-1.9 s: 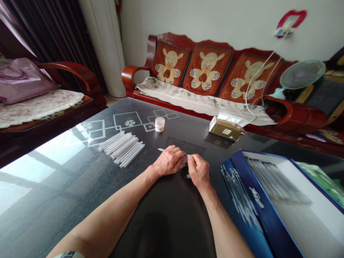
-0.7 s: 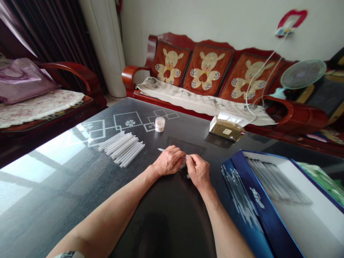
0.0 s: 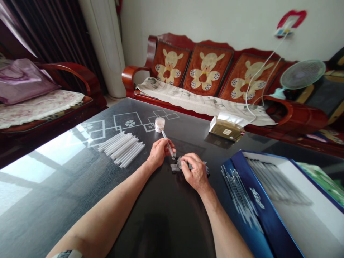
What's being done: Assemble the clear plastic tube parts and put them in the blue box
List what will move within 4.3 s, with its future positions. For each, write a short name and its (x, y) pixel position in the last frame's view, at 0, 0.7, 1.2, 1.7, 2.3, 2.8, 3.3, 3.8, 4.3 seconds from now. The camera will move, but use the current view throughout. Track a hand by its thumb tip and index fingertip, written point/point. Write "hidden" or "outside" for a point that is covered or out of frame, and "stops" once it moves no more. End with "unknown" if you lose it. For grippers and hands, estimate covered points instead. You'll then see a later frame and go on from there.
clear plastic pen barrel: (168, 143) (174, 145) (182, 153) (183, 154) (182, 155) (180, 154) (184, 154) (201, 159) (284, 177)
translucent pen cap: (183, 164) (189, 157) (198, 151) (194, 152) (192, 152) (190, 153) hidden hidden hidden
left hand: (169, 139)/(171, 143) (177, 145)/(179, 139) (183, 158)/(188, 151) (184, 157)/(186, 158) (184, 158)/(182, 159) (181, 158)/(183, 156) (184, 158)/(185, 153) (181, 155)/(182, 142) (175, 150)/(178, 144)
right hand: (184, 162)/(180, 162) (188, 159)/(188, 155) (200, 151)/(201, 147) (195, 154)/(195, 148) (193, 152)/(193, 149) (192, 152)/(192, 150) (193, 153)/(197, 144) (214, 163)/(209, 161) (298, 189)/(292, 190)

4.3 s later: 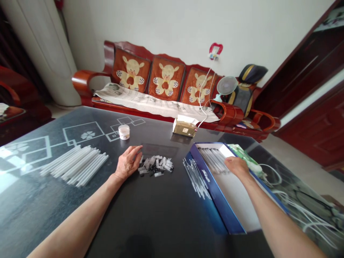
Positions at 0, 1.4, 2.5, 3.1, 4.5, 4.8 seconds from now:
clear plastic pen barrel: hidden hidden (126, 188) (140, 170) (135, 167) (137, 167)
thin ink refill: hidden hidden hidden (186, 171) (165, 161) (162, 162)
left hand: (141, 153)/(143, 147) (110, 175)/(107, 163) (127, 184)/(131, 183) (153, 164)/(156, 158) (155, 164)/(155, 163) (157, 165)/(157, 162)
right hand: (229, 162)/(226, 164) (169, 178)/(166, 176) (169, 178)/(166, 177) (185, 171)/(183, 167) (176, 157)/(171, 159) (170, 158)/(166, 160)

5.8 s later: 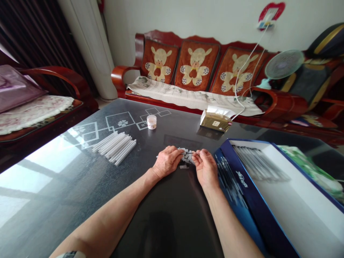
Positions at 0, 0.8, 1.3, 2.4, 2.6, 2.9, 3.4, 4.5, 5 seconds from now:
small black end plug: hidden (187, 162) (190, 154) (186, 154) (186, 154) (185, 155) hidden hidden hidden
left hand: (182, 156)/(184, 152) (177, 150)/(177, 148) (180, 153)/(180, 150) (183, 158)/(185, 154) (183, 157)/(184, 153) (182, 157)/(184, 154) (185, 161)/(186, 158) stops
right hand: (201, 151)/(202, 151) (191, 164)/(186, 163) (191, 156)/(189, 152) (187, 157)/(188, 154) (187, 157)/(187, 155) (186, 158)/(186, 155) (190, 158)/(187, 163) stops

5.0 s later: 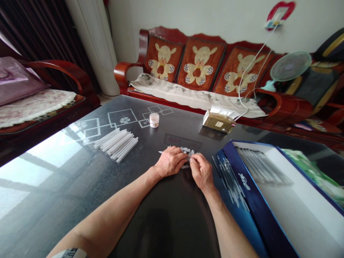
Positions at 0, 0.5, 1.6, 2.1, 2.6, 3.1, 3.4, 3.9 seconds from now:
clear plastic pen barrel: (173, 154) (173, 154) (172, 142) (178, 151) (181, 153) (184, 155) stops
translucent pen cap: hidden hidden (184, 167) (199, 152) (194, 152) (195, 153) (194, 153) (192, 153)
left hand: (187, 160)/(188, 157) (187, 160)/(188, 157) (174, 143)/(176, 140) (183, 154)/(186, 149) (184, 157)/(186, 152) (185, 158)/(187, 155) (185, 157)/(186, 159) (184, 157)/(182, 158)
right hand: (192, 159)/(190, 161) (191, 158)/(188, 162) (189, 168)/(182, 165) (200, 153)/(201, 148) (199, 153)/(201, 151) (196, 154)/(194, 149) stops

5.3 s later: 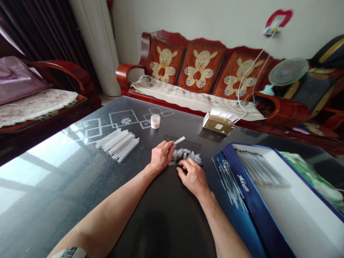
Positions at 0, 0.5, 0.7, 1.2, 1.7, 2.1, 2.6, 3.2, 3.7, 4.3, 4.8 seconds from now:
clear plastic pen barrel: (174, 143) (179, 152) (182, 153) (204, 145) (248, 164) hidden hidden hidden hidden hidden hidden
clear plastic pen barrel: hidden hidden hidden hidden hidden hidden hidden (137, 149) (149, 166) (170, 163) (163, 159)
left hand: (174, 146)/(174, 143) (180, 153)/(181, 149) (180, 153)/(181, 149) (174, 148)/(171, 134) (172, 147)/(171, 137) (171, 148)/(172, 138) (163, 155)/(167, 146) (144, 157)/(145, 151) (147, 164)/(155, 166) (180, 166)/(183, 158) (181, 159)/(182, 153)
right hand: (179, 167)/(178, 166) (185, 161)/(182, 150) (184, 156)/(181, 149) (216, 156)/(213, 152) (256, 173)/(250, 171) (252, 162)/(248, 162) (192, 178)/(189, 176) (192, 178)/(189, 179) (192, 178)/(190, 180) (206, 176)/(202, 171) (211, 173)/(210, 167)

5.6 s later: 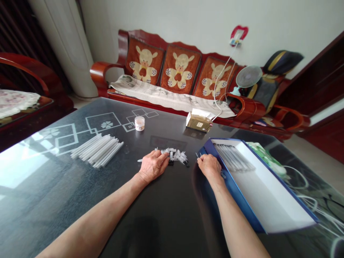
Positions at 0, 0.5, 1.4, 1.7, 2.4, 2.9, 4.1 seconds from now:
thin ink refill: (198, 156) (193, 146) (182, 151) (179, 151) (171, 152) hidden hidden
left hand: (168, 159)/(168, 156) (168, 158)/(168, 155) (168, 159)/(169, 155) (167, 157)/(168, 154) (165, 156)/(169, 150) (160, 154)/(165, 147) (166, 156)/(168, 152)
right hand: (198, 159)/(199, 163) (194, 147)/(195, 144) (176, 153)/(172, 153) (174, 154)/(172, 148) (174, 152)/(173, 152) (168, 162)/(164, 160) (170, 156)/(169, 153)

